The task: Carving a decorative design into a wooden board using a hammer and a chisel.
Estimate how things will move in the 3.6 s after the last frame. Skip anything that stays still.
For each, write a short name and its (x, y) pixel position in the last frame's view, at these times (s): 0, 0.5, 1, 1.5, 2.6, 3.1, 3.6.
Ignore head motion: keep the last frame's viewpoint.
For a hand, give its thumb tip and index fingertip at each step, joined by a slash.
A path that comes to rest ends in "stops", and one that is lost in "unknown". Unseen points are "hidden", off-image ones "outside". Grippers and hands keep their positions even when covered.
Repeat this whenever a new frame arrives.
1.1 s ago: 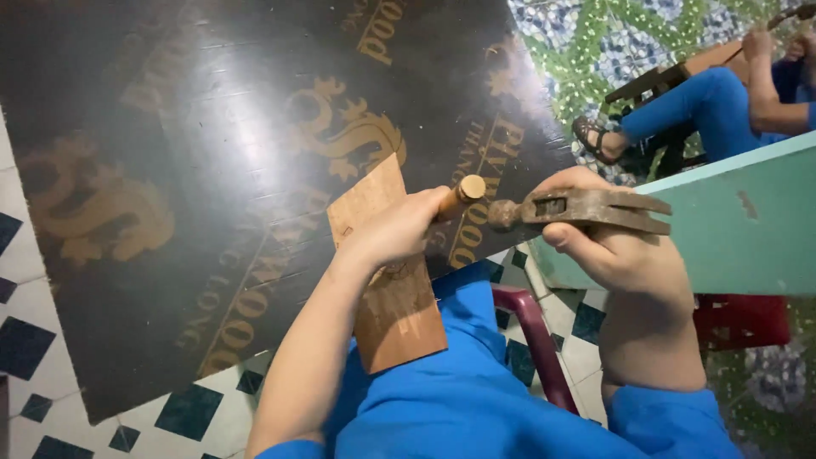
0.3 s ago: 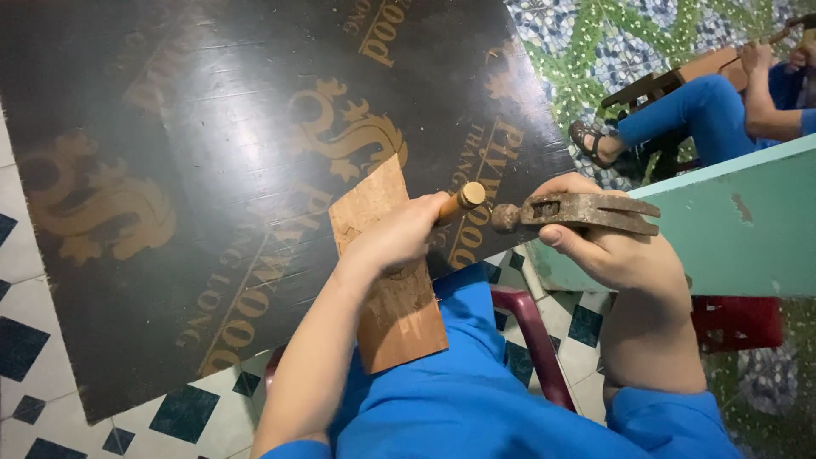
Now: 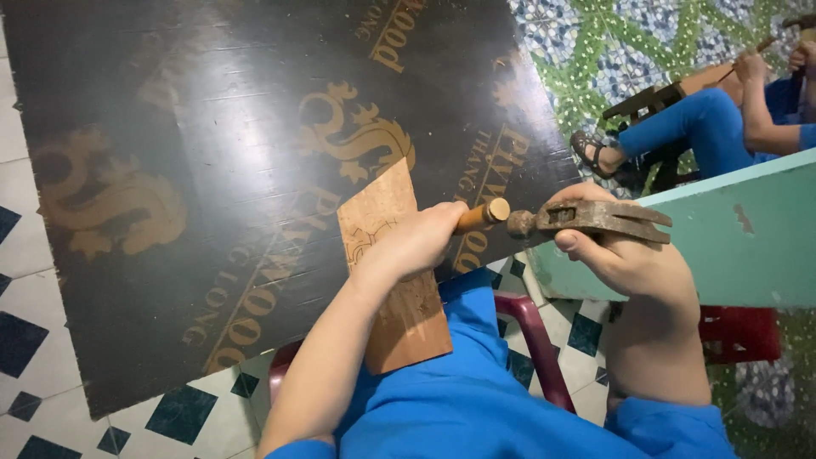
rusty claw hammer: (587, 218) (583, 207) (582, 159) (588, 225) (552, 250) (566, 246) (592, 261)
wooden-handled chisel: (467, 222) (463, 210) (468, 211) (460, 219) (400, 242) (436, 237) (431, 211)
left hand: (437, 238)/(459, 236) (433, 232)/(454, 229) (436, 234)/(458, 230) (430, 237)/(451, 232) (417, 248)/(423, 251) (421, 250)/(433, 248) (440, 216)/(437, 210)
right hand: (557, 232)/(547, 212) (554, 220)/(545, 197) (545, 191)/(547, 162) (560, 239)/(550, 222) (510, 267)/(505, 226) (489, 274)/(478, 212) (569, 274)/(549, 255)

